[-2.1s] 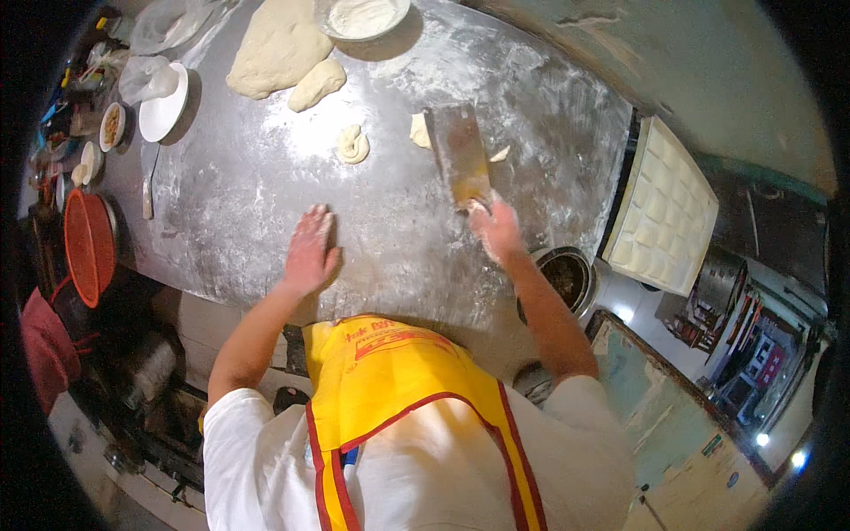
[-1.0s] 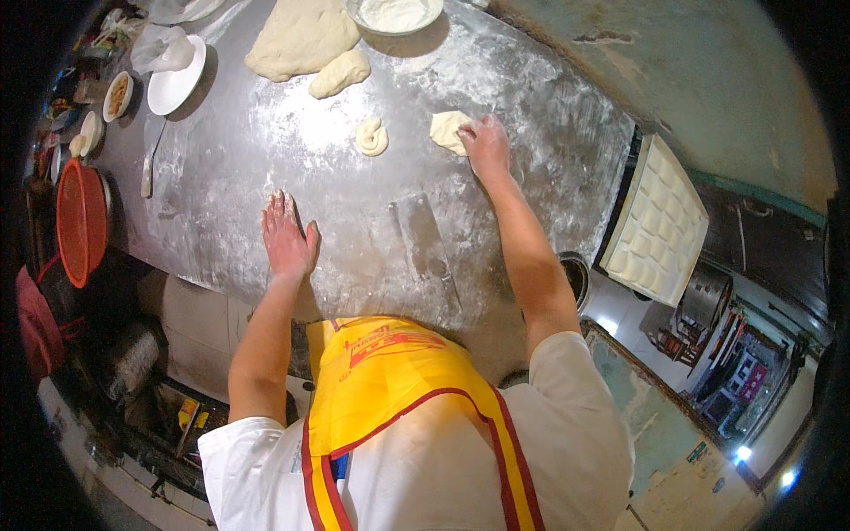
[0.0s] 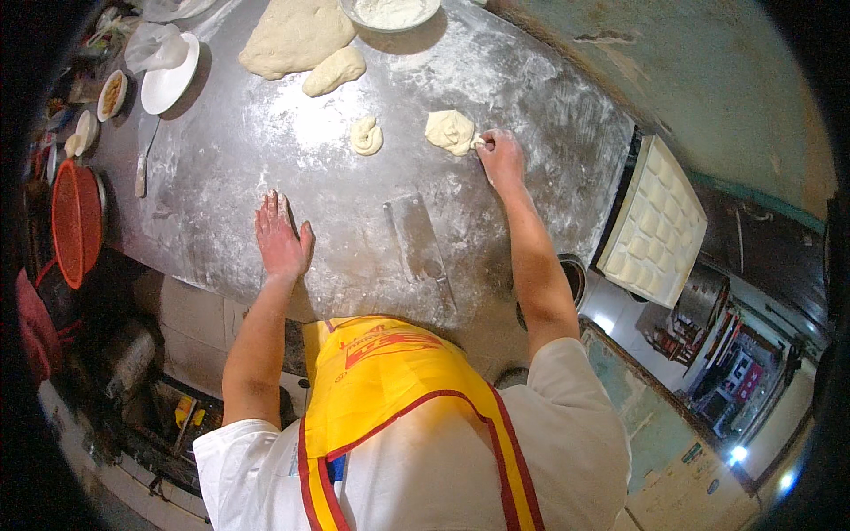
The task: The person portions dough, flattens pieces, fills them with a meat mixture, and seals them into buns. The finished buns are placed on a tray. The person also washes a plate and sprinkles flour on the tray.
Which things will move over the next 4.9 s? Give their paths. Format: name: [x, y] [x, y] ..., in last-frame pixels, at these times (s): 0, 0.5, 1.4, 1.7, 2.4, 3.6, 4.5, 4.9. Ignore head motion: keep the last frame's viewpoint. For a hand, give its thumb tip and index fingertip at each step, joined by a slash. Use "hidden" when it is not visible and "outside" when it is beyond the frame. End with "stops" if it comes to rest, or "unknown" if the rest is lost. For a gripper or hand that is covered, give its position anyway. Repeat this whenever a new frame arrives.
flattened round of dough: [450, 131] [443, 129] [443, 134] [429, 147] [355, 232] [309, 220] stops
left hand: [303, 224]/[280, 196] [303, 225]/[281, 196] [305, 223]/[279, 195] [317, 207]/[296, 181] [368, 219]/[372, 202] [326, 255]/[313, 219] [275, 215]/[250, 185] unknown
right hand: [479, 144]/[488, 136] [460, 146]/[461, 134] [453, 136]/[467, 117] [435, 141]/[446, 130] [385, 226]/[382, 213] [455, 277]/[457, 269] [447, 260]/[449, 254] [316, 213]/[309, 187]

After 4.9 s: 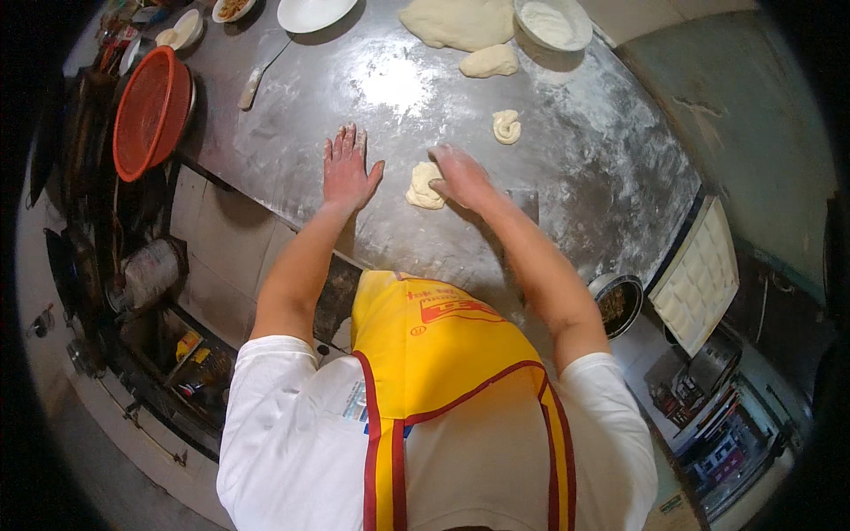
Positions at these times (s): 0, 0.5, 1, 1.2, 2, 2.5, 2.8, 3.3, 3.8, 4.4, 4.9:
flattened round of dough: [426, 186] [435, 201] [607, 131] [608, 131] [609, 131] [606, 134] [602, 134] [502, 217] [511, 330] [521, 356] [560, 400]
right hand: [436, 181]/[436, 155] [447, 198]/[447, 185] [625, 134]/[625, 131] [606, 140]/[622, 129] [591, 139]/[608, 121] [611, 139]/[618, 124] [604, 144]/[611, 133] [515, 229]/[528, 208] [517, 337]/[517, 325] [507, 362]/[505, 357] [384, 370]/[381, 370]

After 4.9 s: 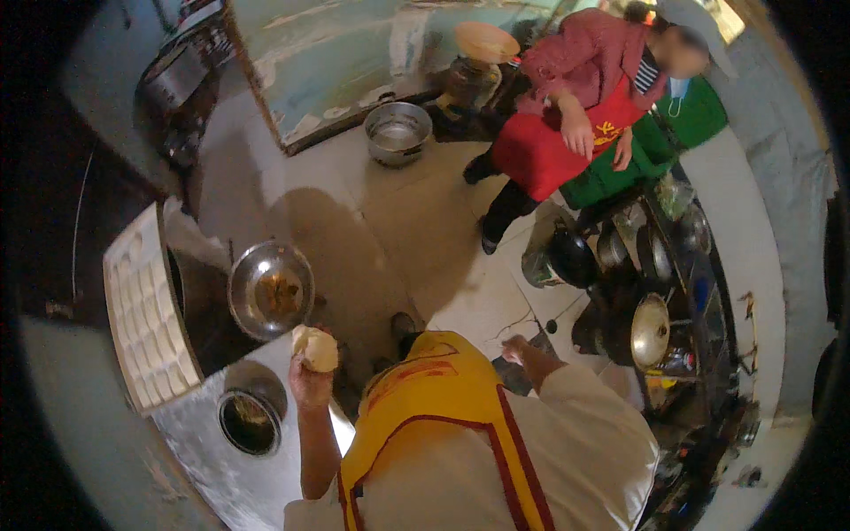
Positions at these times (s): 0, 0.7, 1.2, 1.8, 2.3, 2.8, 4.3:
flattened round of dough: [316, 349] [451, 160] [497, 104] [601, 110] [664, 133] [683, 166] [688, 218]
left hand: [299, 354]/[306, 330] [440, 144]/[457, 150] [496, 91]/[505, 101] [601, 100]/[605, 109] [664, 125]/[668, 135] [686, 160]/[686, 169] [693, 213]/[691, 222]
right hand: [504, 335]/[506, 340] [516, 284]/[513, 289] [469, 272]/[461, 275] [591, 214]/[589, 213] [616, 224]/[613, 225] [650, 206]/[649, 208] [684, 255]/[682, 257]

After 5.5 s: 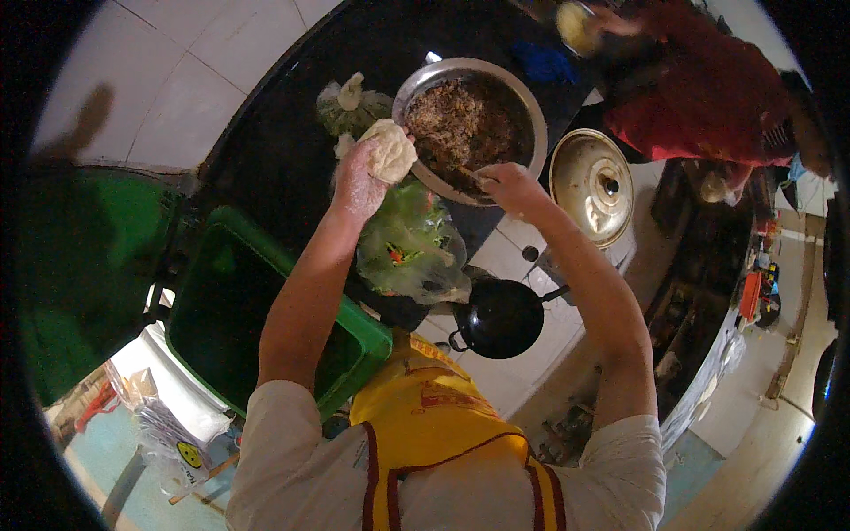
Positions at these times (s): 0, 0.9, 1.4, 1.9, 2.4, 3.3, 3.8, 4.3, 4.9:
flattened round of dough: [389, 151] [424, 128] [397, 153] [397, 148] [390, 143] [408, 113] [442, 99] [437, 94] [419, 84]
long metal spoon: [473, 177] [485, 146] [456, 130] [434, 118] [481, 123] [482, 125] [472, 120] [467, 108] [520, 91]
left hand: [371, 136]/[393, 126] [438, 129]/[422, 105] [391, 132]/[394, 122] [389, 132]/[391, 122] [378, 128]/[386, 118] [380, 94]/[403, 87] [416, 83]/[430, 77] [450, 98]/[435, 72] [420, 85]/[417, 64]
right hand: [479, 181]/[476, 176] [516, 168]/[513, 161] [500, 115]/[500, 114] [461, 139]/[462, 141] [500, 150]/[498, 140] [512, 161]/[500, 152] [480, 175]/[486, 136] [484, 171]/[482, 135] [530, 149]/[531, 116]

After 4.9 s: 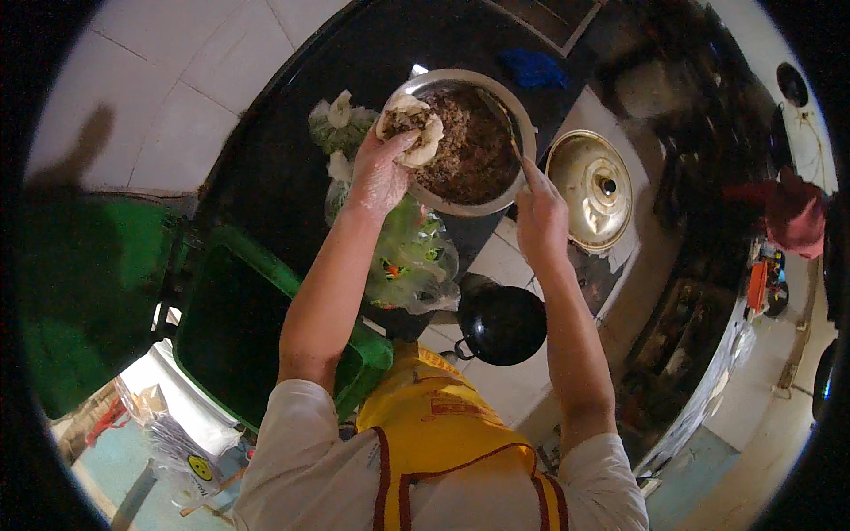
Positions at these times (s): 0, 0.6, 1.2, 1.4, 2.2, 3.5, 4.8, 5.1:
flattened round of dough: [412, 130] [444, 172] [581, 404] [590, 454] [619, 480] [678, 472] [681, 456] [681, 456]
long metal spoon: [511, 135] [544, 188] [550, 426] [536, 467] [564, 492] hidden hidden hidden
left hand: [412, 133]/[408, 107] [420, 143]/[450, 135] [585, 403]/[594, 388] [596, 454]/[603, 444] [627, 479]/[627, 473] [683, 471]/[679, 470] [685, 459]/[683, 456] [686, 459]/[683, 457]
right hand: [524, 188]/[524, 154] [553, 235]/[544, 215] [535, 446]/[537, 434] [521, 480]/[524, 470] [557, 493]/[557, 493] [626, 500]/[625, 498] [675, 462]/[674, 461] [675, 461]/[675, 459]

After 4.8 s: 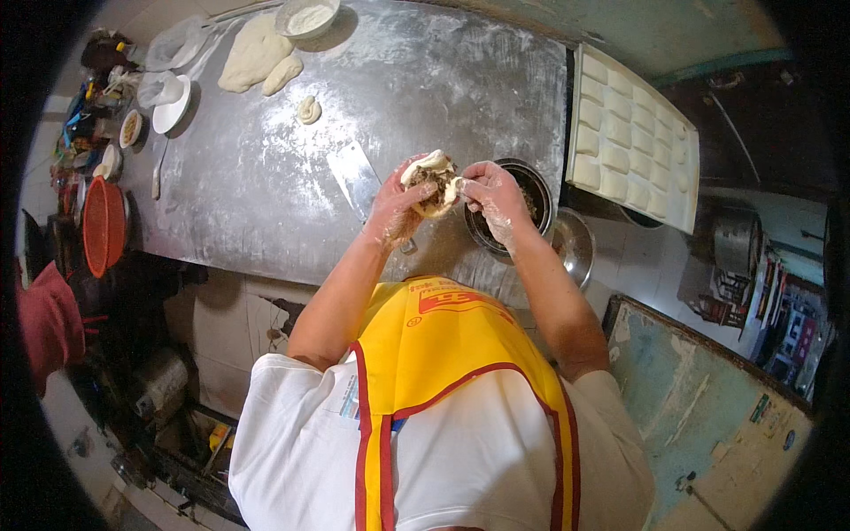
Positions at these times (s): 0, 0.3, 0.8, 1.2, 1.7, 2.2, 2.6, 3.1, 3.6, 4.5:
flattened round of dough: [432, 185] [431, 186] [431, 192] [430, 197] [433, 206] [426, 203] [423, 189] stops
left hand: [432, 181]/[435, 157] [430, 185]/[435, 160] [432, 186]/[434, 162] [437, 188]/[439, 174] [437, 195]/[445, 181] [428, 200]/[430, 181] [413, 178]/[426, 169] [428, 186]/[432, 172] [418, 181]/[426, 172] [426, 183]/[432, 170]
right hand: [460, 185]/[460, 178] [459, 186]/[455, 178] [453, 180]/[451, 174] [450, 187]/[452, 179] [449, 190]/[449, 179] [446, 199]/[447, 188] [446, 186]/[448, 180] [444, 186]/[447, 177] [443, 186]/[441, 181] [442, 182]/[443, 174]

